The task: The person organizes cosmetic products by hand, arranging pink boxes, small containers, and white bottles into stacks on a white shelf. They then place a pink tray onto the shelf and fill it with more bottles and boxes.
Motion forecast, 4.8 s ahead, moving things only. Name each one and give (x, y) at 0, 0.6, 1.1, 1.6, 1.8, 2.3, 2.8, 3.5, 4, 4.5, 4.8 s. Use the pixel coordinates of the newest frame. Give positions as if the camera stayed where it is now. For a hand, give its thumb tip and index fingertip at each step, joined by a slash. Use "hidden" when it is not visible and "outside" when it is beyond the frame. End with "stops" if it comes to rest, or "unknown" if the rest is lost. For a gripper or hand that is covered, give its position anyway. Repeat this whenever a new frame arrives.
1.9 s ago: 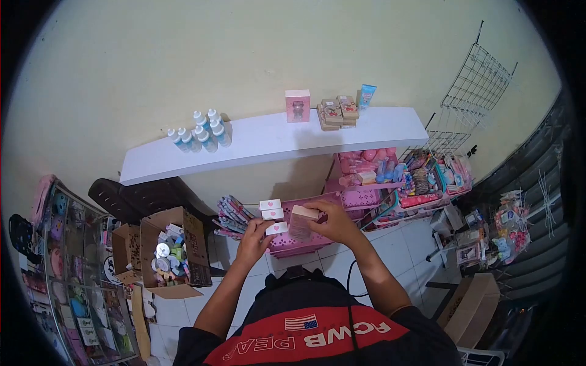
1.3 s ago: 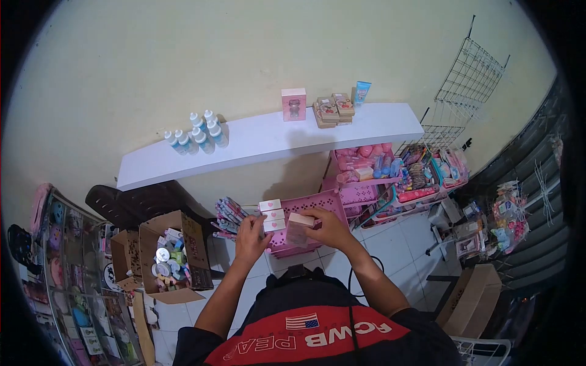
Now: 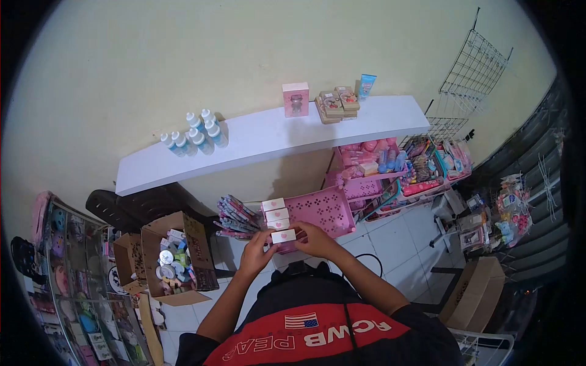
pink box with heart: (296, 100) (296, 100) (296, 100) (296, 100) (296, 100) (296, 100) (296, 100) (294, 105) (281, 139) (279, 177) (289, 203)
left hand: (279, 246)/(274, 231) (275, 243)/(265, 219) (276, 244)/(265, 216) (282, 244)/(268, 211) (282, 243)/(269, 210) (285, 243)/(274, 205) (283, 118)/(275, 101) (287, 107)/(280, 91) (264, 143)/(263, 131) (278, 178)/(278, 157) (293, 214)/(295, 191)
right hand: (296, 242)/(289, 229) (287, 241)/(289, 227) (294, 230)/(293, 222) (287, 211)/(274, 207) (292, 205)/(290, 195) (308, 107)/(311, 96) (309, 97)/(312, 82) (303, 98)/(306, 84) (303, 146)/(303, 136) (299, 194)/(295, 178) (296, 223)/(295, 201)

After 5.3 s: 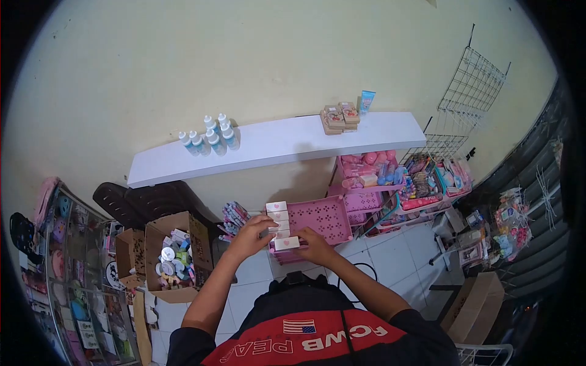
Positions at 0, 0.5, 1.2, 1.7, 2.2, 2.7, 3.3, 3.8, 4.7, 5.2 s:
small brown printed box: (334, 115) (334, 115) (334, 115) (334, 115) (334, 115) (334, 115) (334, 115) (334, 115) (326, 115) (316, 120)
small brown printed box: (349, 112) (349, 112) (349, 112) (349, 112) (349, 112) (349, 112) (349, 112) (349, 112) (353, 105) (330, 121)
left hand: (274, 238)/(278, 226) (271, 239)/(278, 225) (271, 235)/(267, 203) (262, 220)/(263, 215) (272, 217)/(260, 206) (285, 226)/(277, 202) (298, 206)/(290, 183) (341, 135)/(333, 115) (326, 117)/(315, 114) (320, 121)/(316, 118)
right hand: (292, 252)/(291, 237) (292, 251)/(291, 236) (285, 249)/(287, 234) (280, 251)/(285, 232) (281, 254)/(284, 236) (298, 252)/(299, 234) (327, 209)/(327, 195) (352, 141)/(352, 128) (349, 116)/(352, 110) (329, 128)/(329, 122)

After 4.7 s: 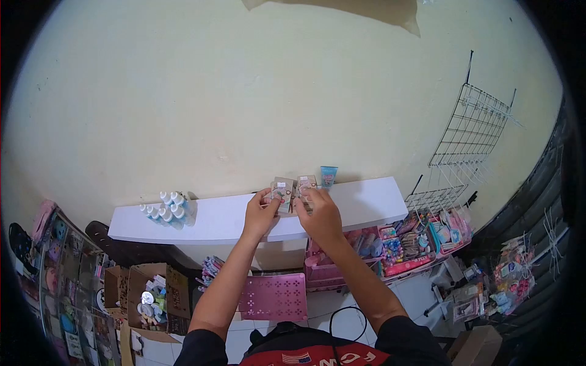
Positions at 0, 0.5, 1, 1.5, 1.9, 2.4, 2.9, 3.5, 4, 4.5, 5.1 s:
small brown printed box: (282, 193) (259, 207) (251, 251) (254, 274) (254, 276) hidden hidden hidden hidden hidden hidden
small brown printed box: (306, 187) (273, 210) (267, 258) (268, 288) (274, 289) (262, 292) (255, 290) (253, 291) (249, 292) stops
left hand: (279, 197)/(272, 190) (261, 211)/(262, 204) (248, 255)/(244, 237) (250, 280)/(253, 271) (246, 278)/(249, 271) (250, 279)/(247, 276) (241, 279)/(244, 273) (240, 288)/(241, 278) (247, 275)/(248, 267) (284, 232)/(282, 217) (289, 221)/(280, 209)
right hand: (299, 201)/(305, 193) (271, 218)/(275, 209) (271, 264)/(272, 250) (270, 292)/(267, 283) (273, 294)/(271, 285) (263, 296)/(263, 288) (256, 294)/(258, 289) (257, 294)/(260, 287) (276, 272)/(281, 266) (300, 234)/(305, 226) (300, 198)/(311, 188)

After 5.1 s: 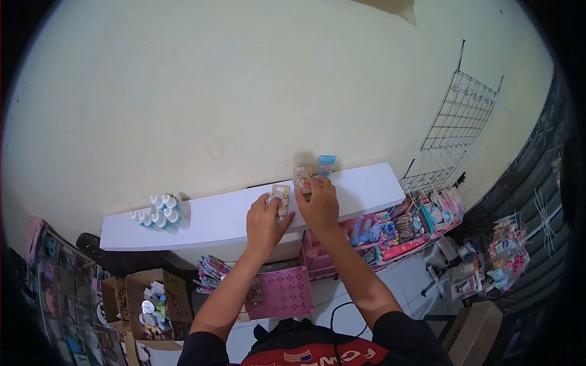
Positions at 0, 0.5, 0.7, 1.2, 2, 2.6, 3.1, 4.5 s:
small brown printed box: (280, 199) (274, 200) (274, 217) (273, 283) (265, 288) (261, 288) (253, 286) (253, 285)
small brown printed box: (303, 179) (307, 178) (309, 194) (283, 254) (286, 284) (292, 283) (291, 282) (280, 280)
left hand: (290, 214)/(279, 202) (274, 218)/(267, 203) (273, 239)/(267, 224) (277, 297)/(269, 285) (278, 302)/(272, 290) (274, 305)/(264, 290) (266, 301)/(258, 286) (270, 305)/(260, 290)
right hand: (299, 190)/(310, 179) (304, 191)/(314, 180) (304, 210)/(314, 198) (283, 270)/(289, 258) (288, 298)/(291, 288) (294, 297)/(298, 287) (292, 296)/(296, 285) (280, 292)/(284, 282)

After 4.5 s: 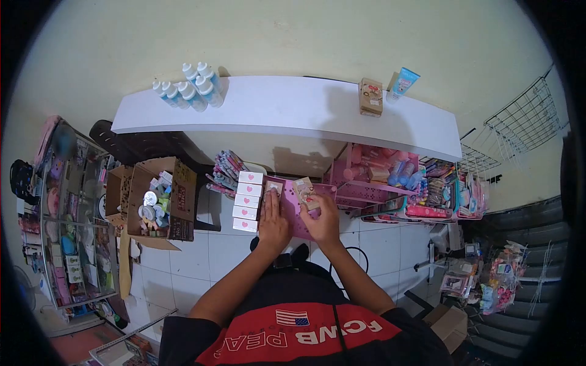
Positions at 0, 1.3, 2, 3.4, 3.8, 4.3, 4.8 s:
small brown printed box: (307, 194) (273, 206) hidden hidden hidden hidden hidden
small brown printed box: (371, 95) (371, 95) (371, 95) (348, 104) (304, 135) (287, 198) (276, 197)
small brown printed box: hidden hidden hidden (372, 99) (364, 101) (321, 175) (321, 198)
left hand: (284, 220)/(279, 199) (250, 213)/(251, 195) (283, 199)/(287, 185) (345, 129)/(339, 108) (305, 164)/(292, 143) (293, 220)/(281, 206) (286, 215)/(276, 204)
right hand: (303, 208)/(312, 197) (268, 212)/(276, 195) (340, 190)/(354, 179) (364, 109)/(376, 100) (357, 118)/(370, 100) (321, 196)/(330, 177) (322, 215)/(328, 198)

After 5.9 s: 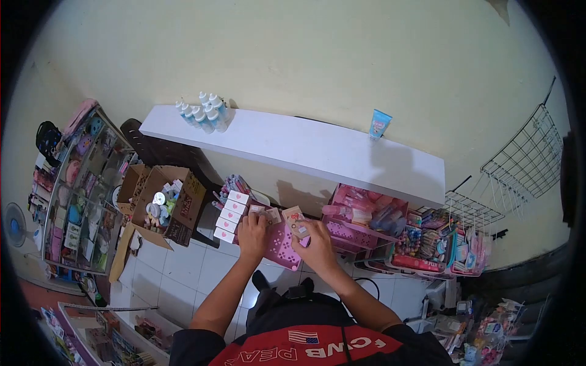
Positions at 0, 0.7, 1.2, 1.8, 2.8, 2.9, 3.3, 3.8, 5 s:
small brown printed box: (297, 222) (278, 220) (254, 220) (261, 215) (257, 219) (258, 218) (257, 218) (258, 209) (246, 236)
left hand: (266, 227)/(262, 213) (260, 224)/(254, 216) (240, 223)/(238, 217) (247, 240)/(261, 223) (246, 228)/(261, 202) (248, 227)/(263, 200) (249, 230)/(264, 197) (249, 216)/(258, 195) (239, 240)/(250, 227)
right hand: (297, 238)/(302, 223) (280, 234)/(284, 218) (271, 225)/(257, 213) (264, 239)/(274, 213) (254, 235)/(269, 204) (253, 234)/(269, 204) (266, 229)/(276, 209) (259, 212)/(269, 198) (244, 250)/(248, 232)

